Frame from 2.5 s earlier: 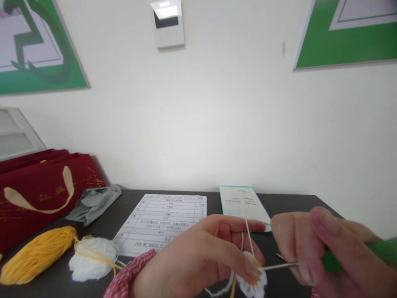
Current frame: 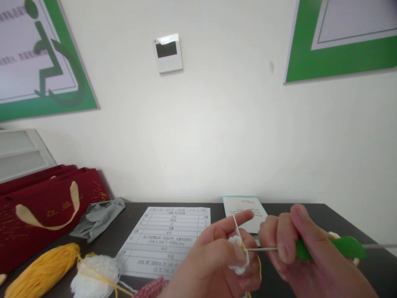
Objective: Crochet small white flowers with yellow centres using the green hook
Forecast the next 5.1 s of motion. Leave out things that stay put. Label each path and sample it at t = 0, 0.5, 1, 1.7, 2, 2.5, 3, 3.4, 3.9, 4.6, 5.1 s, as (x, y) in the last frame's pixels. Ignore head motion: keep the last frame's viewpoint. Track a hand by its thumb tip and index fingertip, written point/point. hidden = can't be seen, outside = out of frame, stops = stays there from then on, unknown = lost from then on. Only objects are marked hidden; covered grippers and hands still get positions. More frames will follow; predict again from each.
green crochet hook: (323, 248) (297, 293) outside (384, 278) (339, 244) (350, 251) (322, 236) (330, 241) (333, 254) outside (394, 276)
white and yellow crochet flower: (239, 255) (249, 274) (262, 294) (266, 297) (262, 295) (254, 287) (253, 269) (266, 265) (270, 265) (299, 271) (303, 272)
left hand: (253, 256)/(255, 214) (255, 290)/(273, 243) outside/(296, 276) outside outside/(293, 297) outside/(295, 258) (273, 276)/(262, 221) (283, 264)/(256, 209) (291, 273)/(257, 211) (337, 282)/(278, 213) (333, 277)/(282, 218)
right hand: (296, 210)/(290, 266) outside unknown

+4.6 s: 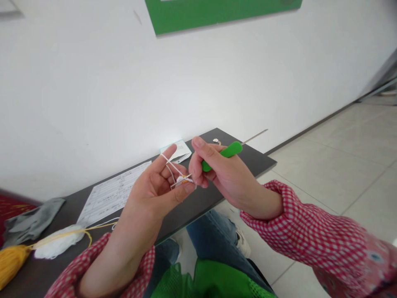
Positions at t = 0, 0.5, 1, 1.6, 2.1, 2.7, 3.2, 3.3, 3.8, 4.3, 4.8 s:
green crochet hook: (222, 156) (224, 159) hidden (161, 190) (125, 159) (190, 111) (224, 90) (230, 88) (219, 85) (172, 112) (241, 213)
white and yellow crochet flower: (184, 181) (189, 180) (178, 224) (99, 194) (132, 172) (156, 165) (151, 160) (151, 160) (153, 165) (145, 165) (143, 182)
left hand: (197, 178)/(180, 145) (200, 175)/(184, 147) (185, 244)/(151, 156) unknown
right hand: (190, 133)/(198, 182) (198, 139)/(202, 178) unknown

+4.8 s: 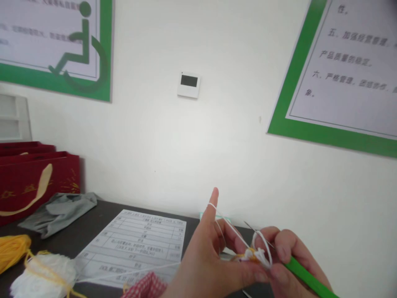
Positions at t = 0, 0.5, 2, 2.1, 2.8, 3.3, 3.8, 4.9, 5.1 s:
white and yellow crochet flower: (256, 257) outside hidden outside outside outside outside outside outside
left hand: (281, 279)/(211, 192) outside/(253, 266) (80, 297)/(87, 294) (82, 297)/(92, 292) outside/(236, 257) outside/(230, 260) outside/(231, 266) (230, 297)/(239, 256) outside/(240, 262)

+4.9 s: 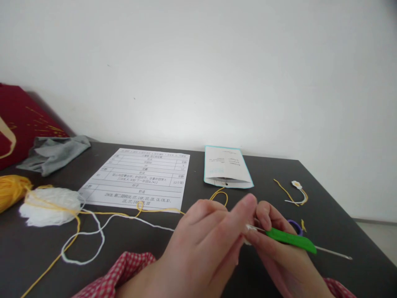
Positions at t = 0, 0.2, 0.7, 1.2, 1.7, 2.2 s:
green crochet hook: (292, 240) (289, 242) (292, 244) (292, 241) (295, 245) (299, 248)
white and yellow crochet flower: (249, 235) (245, 240) (244, 241) (244, 239) (246, 242) (245, 242)
left hand: (233, 229)/(255, 192) (241, 236)/(257, 198) (225, 234)/(247, 189) (221, 242)/(243, 194) (226, 235)/(242, 188) (218, 237)/(219, 184)
right hand: (246, 230)/(266, 231) (245, 233)/(265, 236) (246, 237)/(268, 239) (248, 237)/(267, 236) (248, 239)/(269, 240) (249, 239)/(271, 241)

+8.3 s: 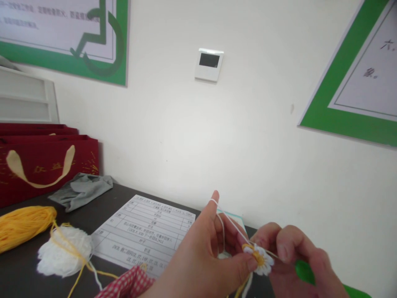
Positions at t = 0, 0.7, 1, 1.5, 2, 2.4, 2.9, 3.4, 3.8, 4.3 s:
green crochet hook: (323, 280) (324, 270) (324, 267) (335, 261) (321, 260) (307, 261) (295, 251) (301, 252) (304, 254) (304, 255)
white and yellow crochet flower: (259, 259) (264, 259) (267, 259) (288, 267) (280, 269) (275, 272) (266, 268) (271, 273) (270, 276) (271, 278)
left hand: (268, 260)/(220, 192) (231, 204)/(230, 192) (244, 242)/(252, 241) (194, 222)/(206, 197) (203, 235)/(228, 208) (210, 223)/(221, 201) (265, 284)/(259, 202) (253, 266)/(258, 205) (260, 275)/(252, 203) (262, 295)/(253, 204)

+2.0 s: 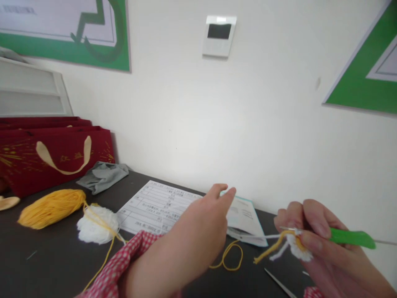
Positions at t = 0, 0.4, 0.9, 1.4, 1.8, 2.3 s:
green crochet hook: (347, 238) (331, 238) (317, 229) (323, 230) (326, 232) (327, 232)
white and yellow crochet flower: (299, 244) (294, 246) (284, 243) (289, 247) (287, 250) (289, 252)
left hand: (218, 214)/(241, 191) (223, 204)/(233, 184) (283, 256)/(279, 182) (270, 241)/(277, 185) (278, 249)/(270, 184) (281, 266)/(272, 185)
right hand: (297, 230)/(321, 240) (289, 232)/(315, 240) (282, 231)/(303, 238) (289, 233)/(305, 239) (289, 235)/(304, 240) (290, 239)/(306, 243)

